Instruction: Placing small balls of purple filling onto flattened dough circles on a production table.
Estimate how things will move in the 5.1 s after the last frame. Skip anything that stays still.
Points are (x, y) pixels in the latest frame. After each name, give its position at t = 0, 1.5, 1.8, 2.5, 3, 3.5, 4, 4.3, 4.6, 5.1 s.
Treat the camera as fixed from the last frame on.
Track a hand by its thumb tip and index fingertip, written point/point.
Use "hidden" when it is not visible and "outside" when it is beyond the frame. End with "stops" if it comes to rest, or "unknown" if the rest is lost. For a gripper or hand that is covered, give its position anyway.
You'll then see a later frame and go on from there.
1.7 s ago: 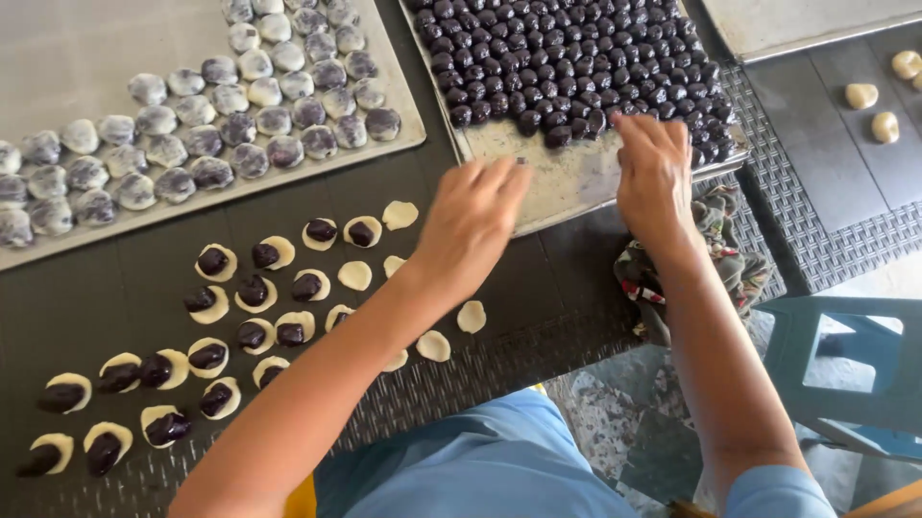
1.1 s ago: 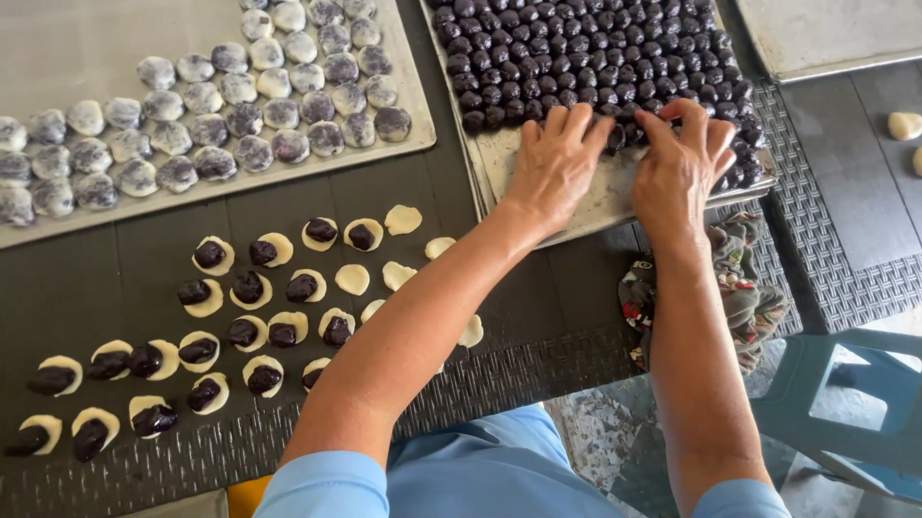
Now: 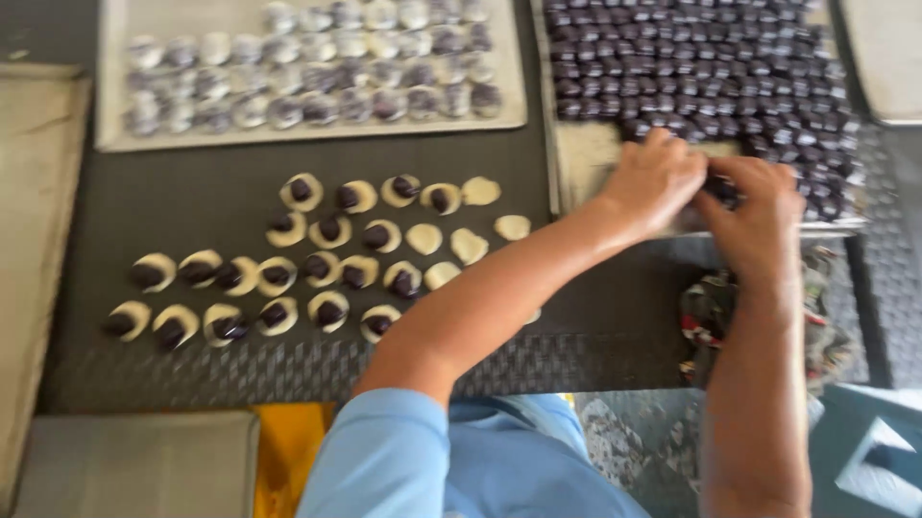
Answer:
purple filling ball: (720, 187) (518, 233) (479, 242) (522, 236) stops
purple filling ball: hidden (496, 261) (510, 262) (541, 264) (527, 289) (527, 289) (527, 289) (538, 278) (536, 269) (536, 269)
left hand: (686, 185)/(691, 172) (425, 246)/(441, 210) (423, 245)/(428, 233) (475, 265)/(466, 247) (416, 231)/(472, 222) (359, 364)/(509, 225) (427, 236)/(443, 192) (467, 253)/(469, 250) (474, 268)/(477, 242) (484, 255)/(496, 221)
right hand: (695, 195)/(703, 167) (505, 259)/(503, 225) (460, 262)/(463, 240) (547, 268)/(538, 255) (379, 257)/(352, 179) (325, 416)/(287, 220) (534, 297)/(538, 264) (536, 289)/(544, 269) (538, 253)/(548, 231) (641, 140)/(667, 101)

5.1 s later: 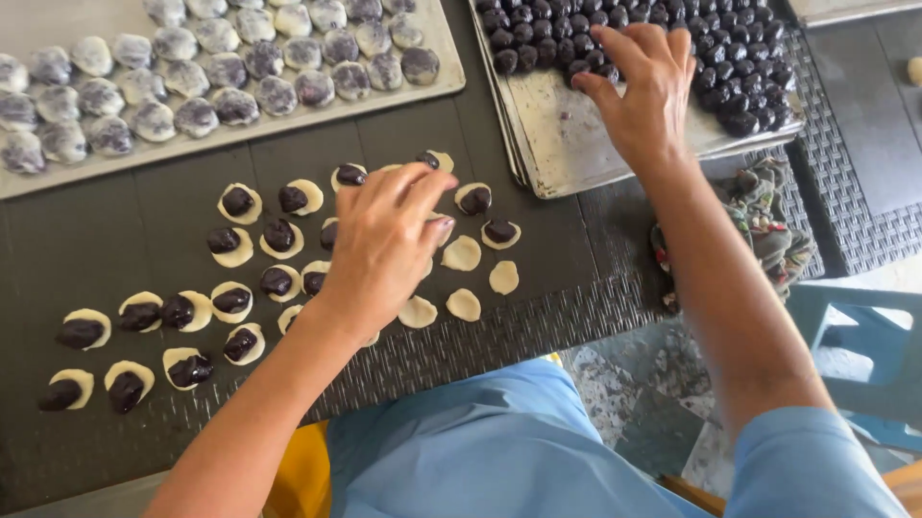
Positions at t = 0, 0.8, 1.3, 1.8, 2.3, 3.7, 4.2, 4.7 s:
purple filling ball: hidden (598, 79) (571, 73) (429, 223) hidden (434, 221) stops
purple filling ball: hidden (623, 67) (592, 77) (469, 255) hidden (468, 240) stops
purple filling ball: hidden hidden hidden (493, 252) (533, 244) hidden (515, 265) (515, 265)
left hand: (445, 223)/(450, 185) (561, 78)/(602, 28) (578, 91)/(586, 63) (419, 266)/(421, 256) (459, 240)/(464, 238) (434, 308)/(445, 311) (342, 340)/(351, 325) (296, 352)/(299, 333)
right hand: (578, 75)/(597, 29) (607, 90)/(626, 36) (589, 97)/(604, 56) (472, 270)/(455, 248) (511, 269)/(513, 245) (455, 311)/(454, 316) (613, 59)/(660, 49) (481, 271)/(470, 245)

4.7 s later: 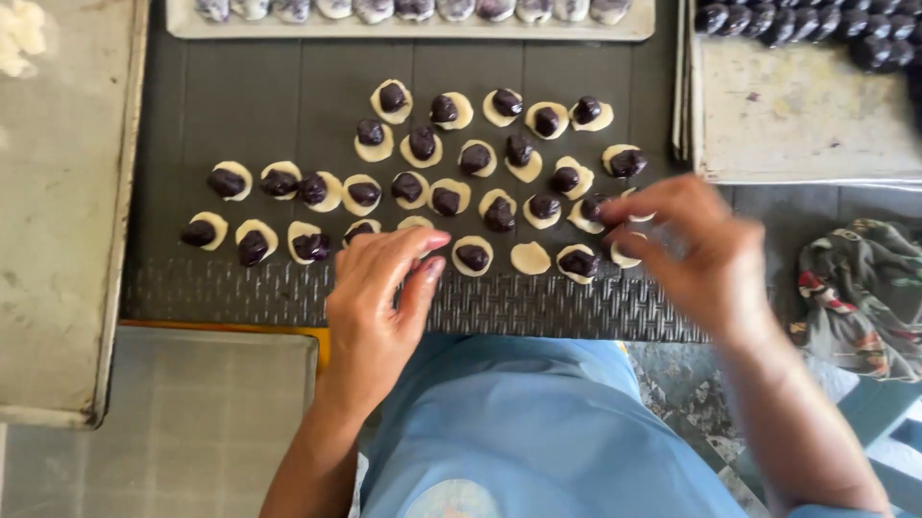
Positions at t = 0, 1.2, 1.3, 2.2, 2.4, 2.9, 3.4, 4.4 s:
dough circle wrapper: (592, 114) (592, 114) (592, 114) (600, 121) (614, 107) (624, 105) (634, 103) hidden
purple filling ball: (617, 227) (529, 261) stops
left hand: (435, 259)/(442, 242) (573, 105)/(584, 81) (582, 110)/(579, 96) (589, 113)/(588, 110) (604, 116)/(601, 103) (682, 50)/(672, 71) (641, 90)/(634, 91) (610, 97)/(606, 95)
right hand: (616, 238)/(620, 207) (909, 133)/outside (742, 111)/(741, 88) (601, 134)/(602, 107) (618, 106)/(620, 92) (650, 72)/(659, 64) (628, 99)/(649, 85) (613, 84)/(622, 92)

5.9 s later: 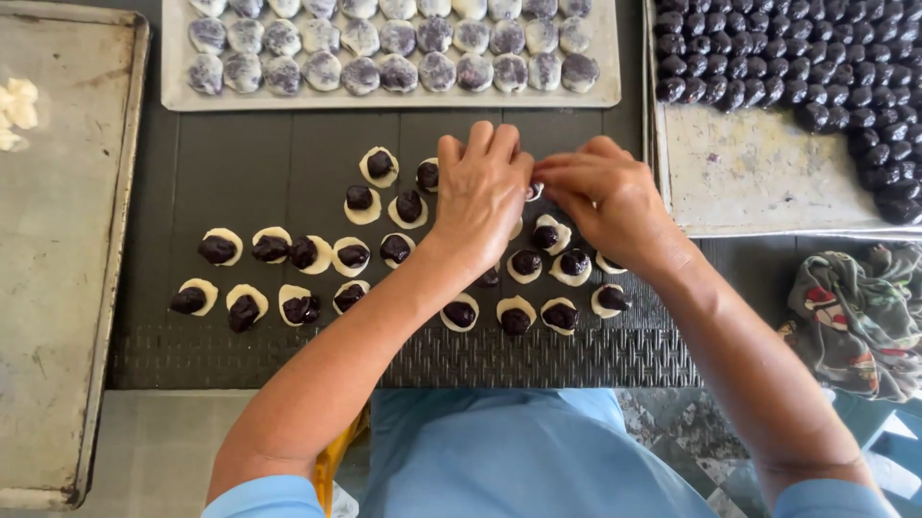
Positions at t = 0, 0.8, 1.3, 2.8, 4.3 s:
dough circle with purple filling: (532, 189) (545, 181) (552, 177) (527, 177) (527, 177)
dough circle with purple filling: hidden hidden hidden (487, 170) (490, 146)
left hand: (516, 177)/(516, 180) (561, 154)/(558, 161) (552, 166)/(554, 170) (477, 174)/(471, 155) (477, 137)/(479, 131)
right hand: (543, 193)/(541, 189) (547, 165)/(556, 155) (549, 180)/(560, 176) (506, 122)/(507, 128) (494, 167)/(498, 109)

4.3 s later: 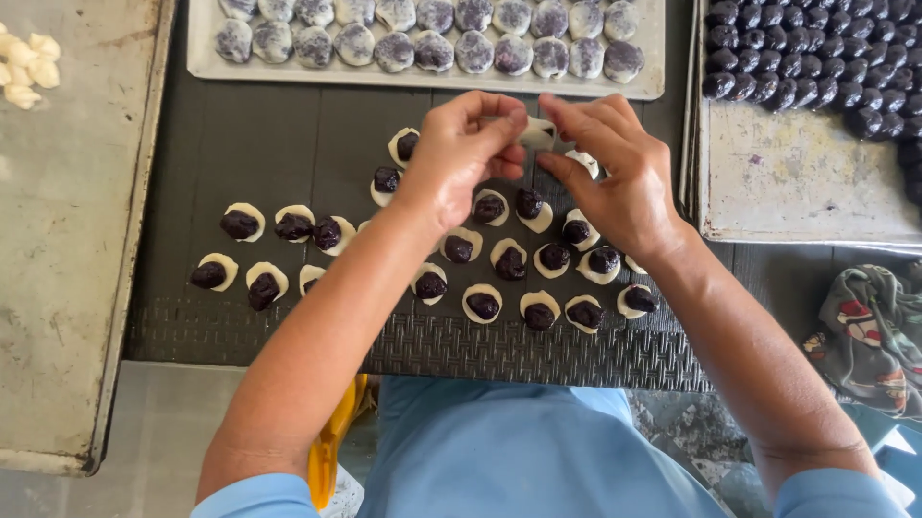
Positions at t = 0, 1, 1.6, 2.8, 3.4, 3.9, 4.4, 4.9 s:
dough circle with purple filling: (465, 161) (465, 161) (465, 161) (480, 149) (488, 138) (481, 143) hidden hidden
left hand: (521, 124)/(522, 117) (492, 147)/(496, 139) (437, 130)/(439, 91) (485, 151)/(482, 150) (485, 122)/(486, 123) (462, 137)/(468, 84) (475, 146)/(471, 128) (402, 146)/(386, 115)
right hand: (537, 156)/(550, 95) (541, 150)/(545, 130) (470, 83)/(468, 9) (469, 178)/(477, 125) (489, 141)/(493, 136) (473, 140)/(476, 128) (487, 133)/(494, 137) (407, 88)/(400, 10)

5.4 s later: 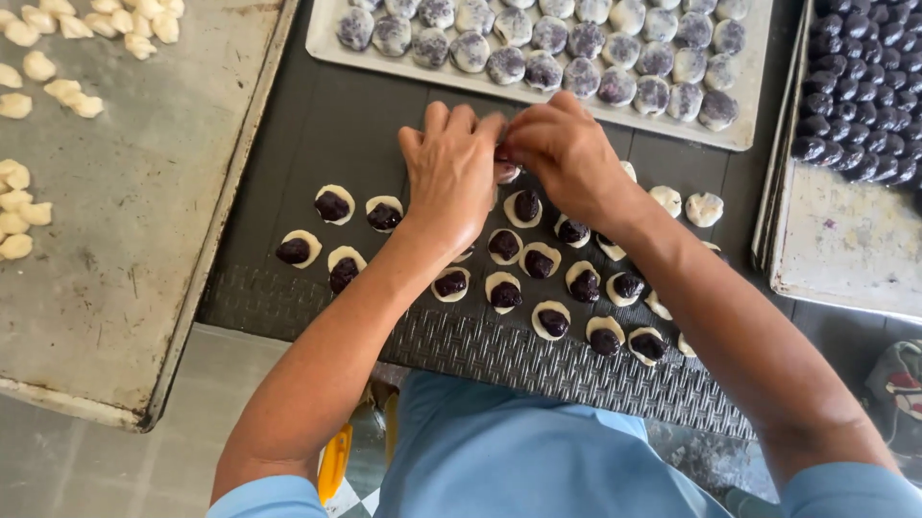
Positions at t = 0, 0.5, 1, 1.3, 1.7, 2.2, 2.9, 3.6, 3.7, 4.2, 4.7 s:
dough circle with purple filling: (504, 165) (516, 151) (510, 122) (510, 140) (507, 143) (504, 147) (501, 155) (501, 155) (501, 155) hidden hidden
dough circle with purple filling: hidden hidden (481, 191) (481, 191) hidden hidden (474, 206) (468, 213) (458, 203) (438, 179) hidden
left hand: (500, 160)/(495, 136) (499, 168)/(500, 161) (507, 116)/(519, 94) (518, 142)/(522, 142) (480, 145)/(507, 80) (490, 144)/(490, 150) (477, 216)/(475, 211) (465, 217)/(471, 176) (474, 200)/(467, 194) (444, 153)/(451, 133) (447, 181)/(439, 110)
right hand: (511, 150)/(504, 148) (518, 162)/(520, 145) (505, 152)/(517, 98) (501, 156)/(518, 147) (496, 150)/(505, 139) (507, 148)/(516, 145) (476, 186)/(481, 183) (472, 218)/(477, 202) (472, 219)/(467, 189) (461, 188)/(455, 155) (451, 157)/(466, 174)

